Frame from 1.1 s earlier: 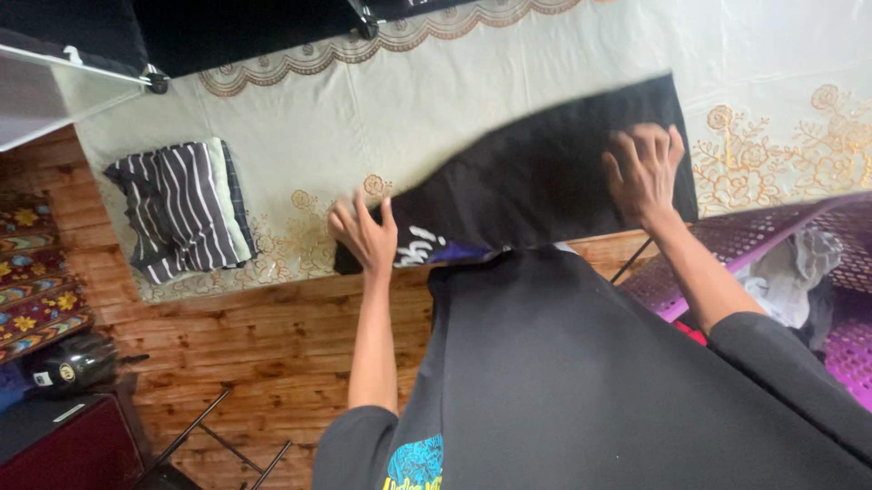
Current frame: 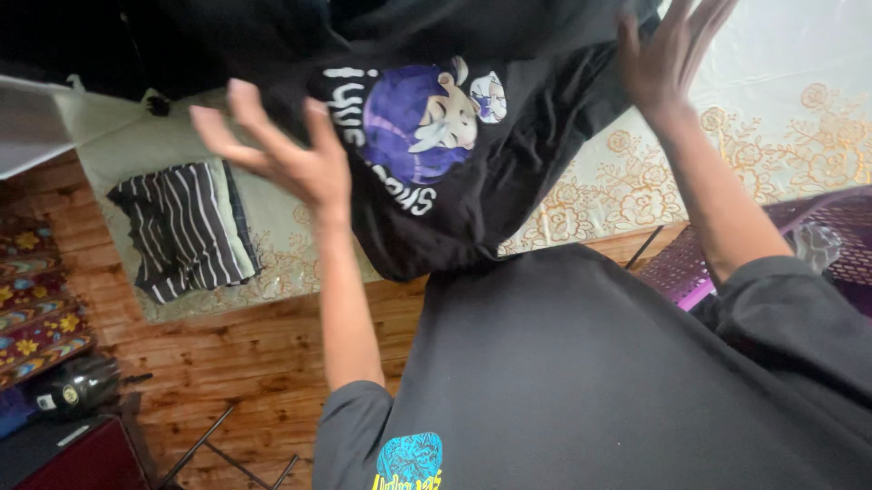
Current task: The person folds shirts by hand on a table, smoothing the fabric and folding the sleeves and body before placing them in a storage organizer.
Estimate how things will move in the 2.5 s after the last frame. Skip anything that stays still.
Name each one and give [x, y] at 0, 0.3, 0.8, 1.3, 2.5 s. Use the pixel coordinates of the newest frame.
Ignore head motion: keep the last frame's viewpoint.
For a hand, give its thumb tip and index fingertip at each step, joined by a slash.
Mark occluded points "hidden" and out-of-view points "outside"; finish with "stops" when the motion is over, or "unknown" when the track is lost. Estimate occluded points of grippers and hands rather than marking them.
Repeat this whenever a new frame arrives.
black T-shirt with purple cartoon print: [456, 122] [485, 123] [468, 177] [463, 146] [460, 144]
left hand: [313, 98]/[245, 86] [415, 193]/[377, 169] [340, 211]/[325, 215] [334, 108]/[298, 80] [418, 175]/[402, 147]
right hand: [621, 45]/outside [590, 131]/[614, 82] [579, 202]/[603, 203] [606, 77]/[620, 33] [492, 159]/[498, 127]

